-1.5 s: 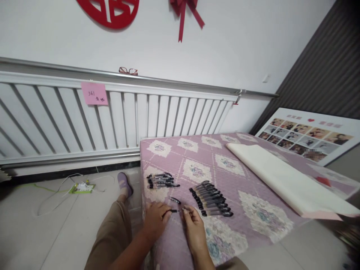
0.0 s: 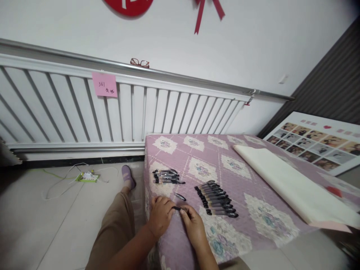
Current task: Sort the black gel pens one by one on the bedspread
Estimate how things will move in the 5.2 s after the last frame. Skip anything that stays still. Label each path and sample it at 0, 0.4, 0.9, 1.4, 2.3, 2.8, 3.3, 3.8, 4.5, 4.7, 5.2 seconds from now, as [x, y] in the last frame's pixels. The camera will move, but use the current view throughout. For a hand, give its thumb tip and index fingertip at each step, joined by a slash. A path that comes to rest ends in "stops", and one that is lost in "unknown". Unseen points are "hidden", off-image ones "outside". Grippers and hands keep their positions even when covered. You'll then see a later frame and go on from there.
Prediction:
clear and black pen cap: [181, 197] [181, 197] [181, 197] [181, 197] [181, 197] [181, 197] [181, 197] [181, 197] [181, 197] [180, 196] [191, 197]
right hand: [181, 209]/[179, 210] [183, 207]/[179, 211] [182, 208]/[179, 210] [182, 209]/[180, 207] [182, 209]/[180, 210] [181, 210]/[180, 208] [181, 209]/[179, 209] [181, 209]/[179, 211] [187, 203]/[186, 199] [185, 197]/[184, 192] [188, 198]/[187, 196]

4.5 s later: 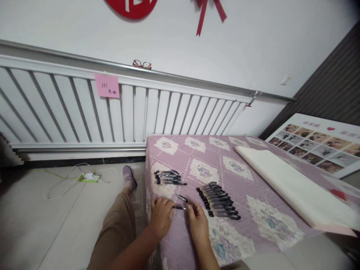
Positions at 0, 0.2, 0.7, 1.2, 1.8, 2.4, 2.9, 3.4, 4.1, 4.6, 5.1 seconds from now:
black gel pen: [176, 208] [176, 208] [176, 207] [175, 207] [177, 207] [177, 209] [178, 209] [179, 211] [193, 213] [198, 215] [218, 214]
clear and black pen cap: [182, 198] [182, 197] [193, 198] [195, 209] [194, 211] [185, 211] [185, 212] [186, 213] [207, 216] [211, 216] [232, 216]
left hand: [173, 208]/[177, 207] [173, 208]/[177, 207] [173, 207]/[177, 207] [173, 207]/[176, 207] [173, 207]/[176, 208] [173, 209]/[176, 208] [173, 209]/[178, 207] [176, 211]/[180, 209] [177, 212]/[181, 204] [181, 214]/[186, 213] [185, 218]/[188, 215]
right hand: [189, 205]/[188, 200] [186, 199]/[185, 194] [190, 200]/[189, 197] [196, 210]/[195, 205] [192, 212]/[190, 206] [186, 212]/[185, 207] [185, 213]/[183, 211] [187, 213]/[184, 210] [208, 214]/[206, 210] [210, 214]/[210, 211] [235, 215]/[235, 212]

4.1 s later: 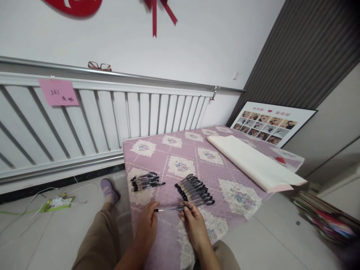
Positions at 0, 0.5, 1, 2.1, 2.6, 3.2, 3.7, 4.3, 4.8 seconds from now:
black gel pen: [171, 209] [176, 209] [194, 202] [202, 204] [203, 204] [203, 206] [204, 207] [204, 205] [204, 203]
clear and black pen cap: [182, 208] [186, 207] [204, 201] [212, 202] [213, 202] [211, 203] [213, 203] [212, 201] [212, 199]
left hand: [155, 213]/[159, 204] [159, 214]/[164, 212] [163, 217]/[167, 213] [164, 219]/[167, 215] [185, 222]/[184, 205] [188, 221]/[188, 207] [188, 221]/[188, 208] [192, 223]/[195, 217] [190, 223]/[193, 220]
right hand: [184, 207]/[183, 202] [186, 206]/[187, 203] [207, 199]/[208, 197] [217, 205]/[217, 199] [215, 207]/[212, 197] [215, 205]/[210, 197] [216, 204]/[211, 197] [217, 204]/[212, 201] [219, 202]/[215, 199]

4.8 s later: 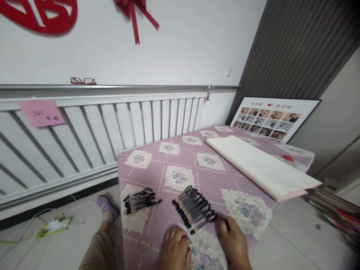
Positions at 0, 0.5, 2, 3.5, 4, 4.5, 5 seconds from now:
black gel pen: [141, 208] [141, 208] [150, 217] [149, 221] stops
left hand: [188, 251]/[192, 246] [144, 226]/[148, 212] [148, 219]/[149, 215] [148, 222]/[153, 220] stops
right hand: [221, 220]/[217, 215] [206, 221]/[206, 218] [159, 212]/[157, 211] [162, 225]/[158, 218] [167, 221]/[165, 219] stops

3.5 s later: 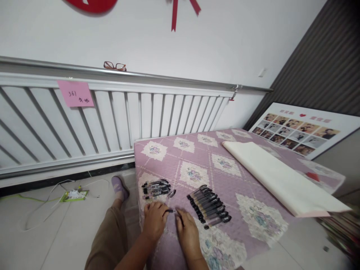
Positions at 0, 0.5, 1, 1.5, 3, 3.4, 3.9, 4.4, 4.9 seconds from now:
right hand: [179, 217]/[175, 209] [185, 215]/[182, 212] [185, 215]/[182, 212] [184, 214]/[183, 213] [179, 217]/[178, 217] stops

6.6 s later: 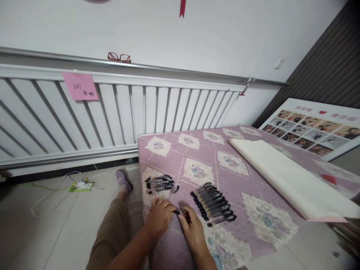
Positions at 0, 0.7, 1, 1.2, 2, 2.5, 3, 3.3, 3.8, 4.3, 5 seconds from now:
black gel pen: [175, 211] [175, 212] [175, 211] [175, 211] [177, 211] [169, 195] [168, 196] [167, 197] [171, 202] stops
clear and black pen cap: [175, 190] [175, 190] [175, 190] [175, 190] [175, 190] [175, 190] [177, 189] [178, 193] [191, 201] [189, 202] [179, 203]
left hand: [172, 211]/[177, 211] [172, 211]/[177, 210] [172, 211]/[177, 210] [172, 210]/[177, 210] [170, 209]/[174, 210] [163, 202]/[167, 199] [163, 201]/[167, 198] [163, 201]/[167, 199] [167, 205]/[170, 205] stops
right hand: [181, 213]/[180, 211] [181, 213]/[179, 213] [180, 214]/[178, 213] [180, 214]/[178, 214] [186, 211]/[184, 218] [179, 197]/[180, 191] [174, 191]/[179, 184] [175, 194]/[177, 189] [193, 202]/[194, 198] [193, 202]/[194, 196] [183, 204]/[183, 197]

